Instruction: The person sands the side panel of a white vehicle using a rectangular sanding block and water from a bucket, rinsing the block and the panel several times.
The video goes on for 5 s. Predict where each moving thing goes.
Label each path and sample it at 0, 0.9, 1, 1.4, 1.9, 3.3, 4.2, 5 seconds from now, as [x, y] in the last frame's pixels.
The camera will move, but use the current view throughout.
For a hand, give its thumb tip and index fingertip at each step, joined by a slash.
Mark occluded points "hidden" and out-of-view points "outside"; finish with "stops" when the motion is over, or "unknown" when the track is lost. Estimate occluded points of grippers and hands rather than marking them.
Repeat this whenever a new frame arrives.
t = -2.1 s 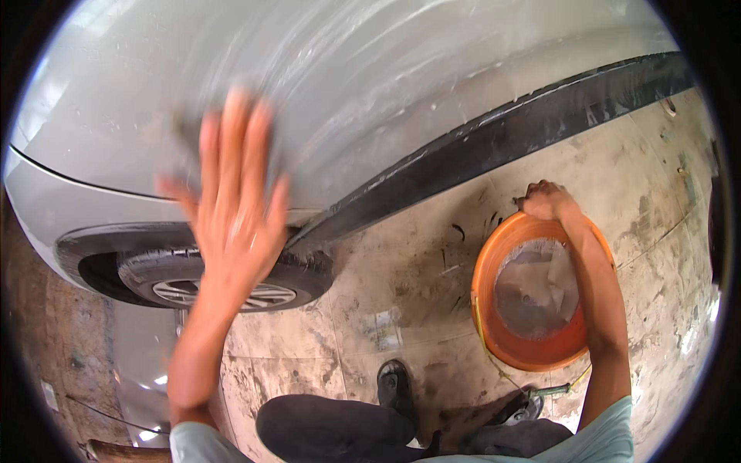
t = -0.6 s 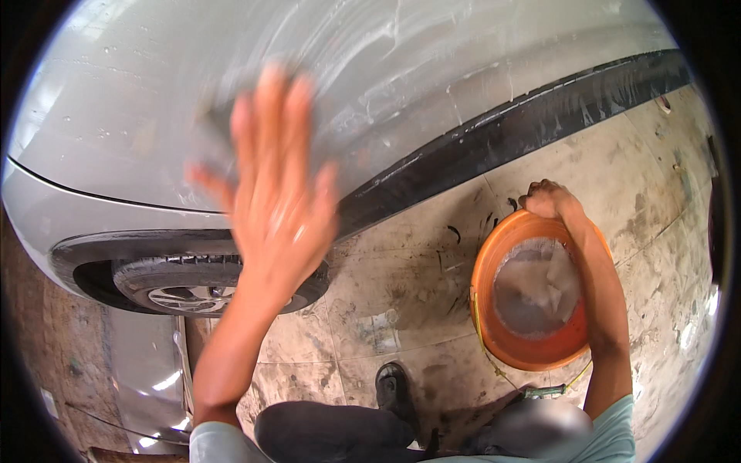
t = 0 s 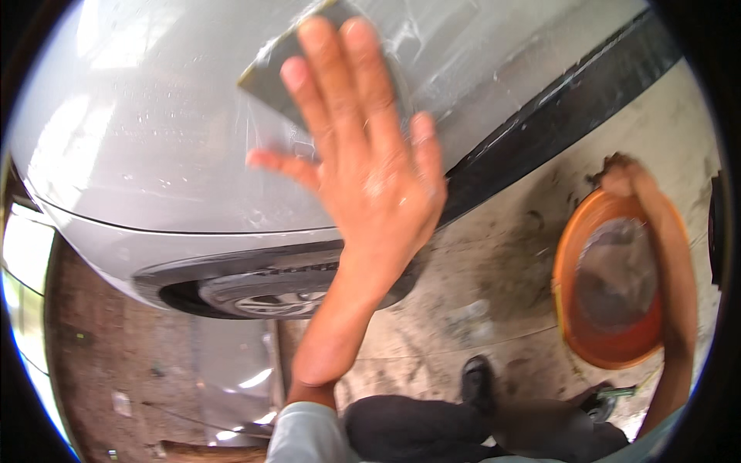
grey and yellow sanding sheet: [318, 75] [603, 188] [606, 204] [614, 265] hidden [337, 203] [347, 185] hidden
left hand: [419, 116]/[343, 38] [602, 228]/[603, 155] [592, 217]/[596, 186] [596, 275]/[598, 258] [597, 280]/[596, 271] [533, 296]/[532, 280] [453, 294]/[460, 277] [455, 282]/[460, 265]
right hand: [599, 187]/[600, 184] [614, 184]/[595, 145] [623, 220]/[608, 165] [624, 279]/[628, 267] [606, 260]/[607, 252] [327, 219]/[328, 180] [310, 220]/[341, 162] unknown

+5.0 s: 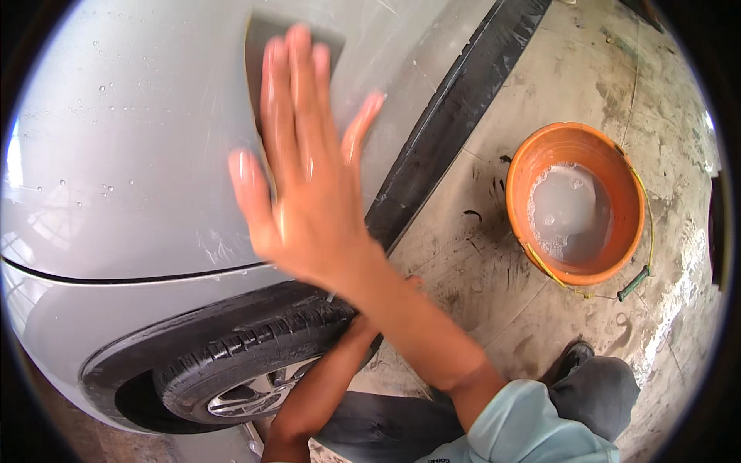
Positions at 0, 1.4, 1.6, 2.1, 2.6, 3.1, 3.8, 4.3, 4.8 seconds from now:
grey and yellow sanding sheet: hidden [282, 212] [265, 214] [222, 160] [236, 198] [281, 101] [278, 212] [328, 50] [301, 82]
left hand: [424, 301]/[420, 285] [416, 288]/[409, 269] [425, 297]/[421, 278] [420, 293]/[413, 275] [432, 298]/[428, 276] [424, 302]/[422, 280] [440, 293]/[437, 270] [431, 300]/[431, 277] [437, 288]/[434, 264]

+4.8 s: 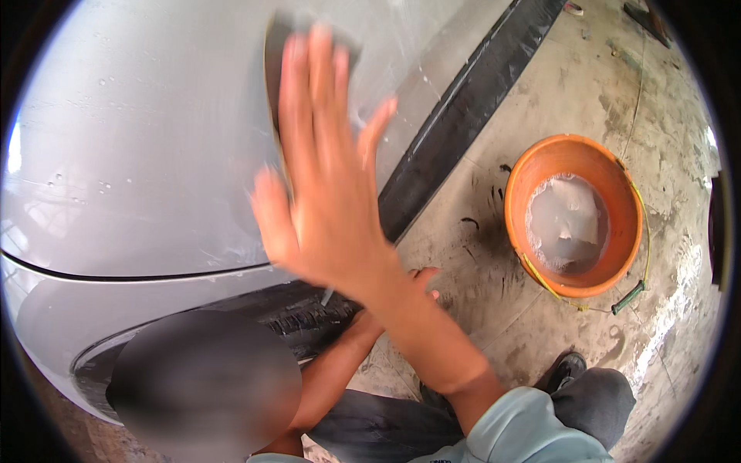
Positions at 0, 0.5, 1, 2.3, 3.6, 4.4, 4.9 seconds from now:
grey and yellow sanding sheet: [307, 81] [306, 167] [566, 121] [616, 162] [640, 176] [583, 172] [618, 155]
white cloth rag: [573, 214] [573, 214] [573, 214] hidden [410, 79] [300, 231] [459, 243]
left hand: [435, 294]/[433, 270] [419, 302]/[416, 281] [518, 254]/[520, 237] outside [444, 122]/[456, 104] [345, 257]/[361, 234] unknown
right hand: [265, 187]/[301, 56] [275, 243]/[300, 142] [502, 157]/[505, 122] [643, 201]/[624, 145] [646, 210]/[635, 184] [584, 197]/[574, 185] [650, 194]/[636, 175]

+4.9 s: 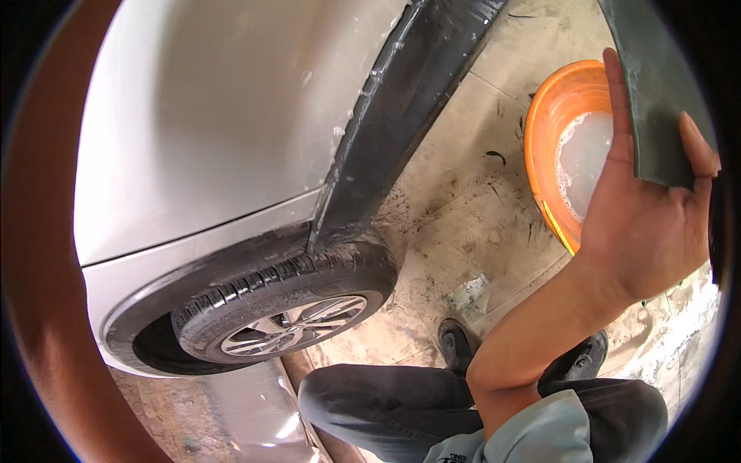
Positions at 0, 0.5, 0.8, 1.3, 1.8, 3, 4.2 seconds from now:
grey and yellow sanding sheet: [660, 87] [672, 125] [623, 82] [590, 76] [552, 81] [594, 58] [567, 53]
white cloth rag: [461, 166] [589, 175] stops
right hand: [704, 160]/[686, 124] [700, 153]/[689, 112] [644, 128]/[630, 95] [610, 111]/[595, 78] [542, 108]/[542, 90] [589, 96]/[579, 62] [562, 79]/[560, 55]

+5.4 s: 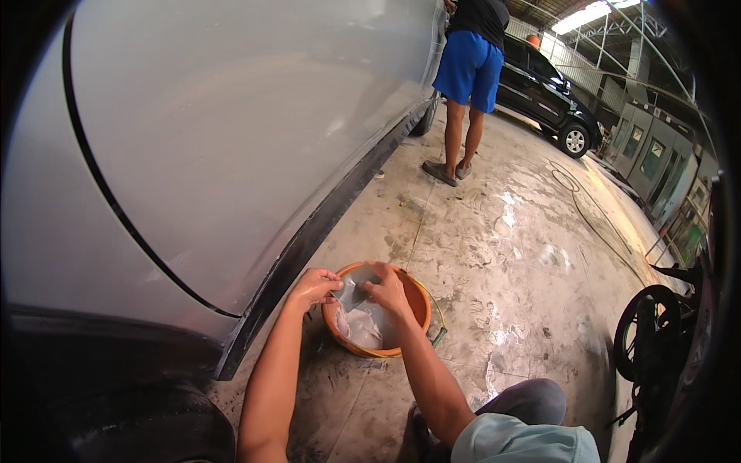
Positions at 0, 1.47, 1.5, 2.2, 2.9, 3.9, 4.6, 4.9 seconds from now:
grey and yellow sanding sheet: [357, 287] [385, 249] [383, 246] [353, 286] [367, 284] [340, 295] [359, 264] [286, 190]
left hand: [342, 283]/[338, 283] [363, 254]/[359, 247] [362, 253]/[358, 246] [352, 252]/[349, 250] [353, 279]/[354, 271] [354, 276]/[340, 269] [337, 365]/[326, 358] [325, 407]/[317, 388]
right hand: [363, 282]/[377, 265] [400, 256]/[397, 249] [397, 257]/[393, 252] [352, 298]/[369, 291] [386, 262]/[388, 269] [338, 310]/[349, 285] [337, 266]/[334, 268] [231, 223]/[284, 163]

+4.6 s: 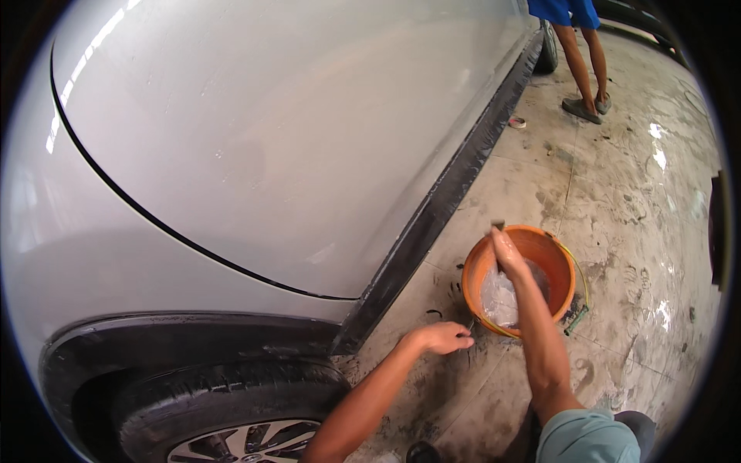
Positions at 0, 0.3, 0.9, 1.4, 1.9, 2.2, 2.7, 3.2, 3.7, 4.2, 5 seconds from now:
grey and yellow sanding sheet: [498, 231] [364, 182] [275, 191] [289, 157] [338, 87] [259, 202] [265, 123] [344, 66] [354, 75] [333, 105] [414, 96]
left hand: [464, 343]/[458, 334] [443, 385]/[443, 365] [394, 422]/[388, 405] [389, 421]/[383, 402] [393, 417]/[385, 397] [402, 415]/[395, 397] [385, 413]/[378, 395] [389, 414]/[380, 396] [388, 416]/[380, 396] [394, 424]/[387, 402] [403, 412]/[395, 393]
right hand: [473, 236]/[474, 238] [319, 223]/[350, 159] [288, 181]/[304, 119] [301, 173]/[303, 104] [322, 131]/[330, 61] [270, 213]/[261, 143] [274, 138]/[284, 65] [289, 99]/[292, 46] [291, 103]/[310, 41] [300, 143]/[314, 83] [363, 123]/[385, 86]

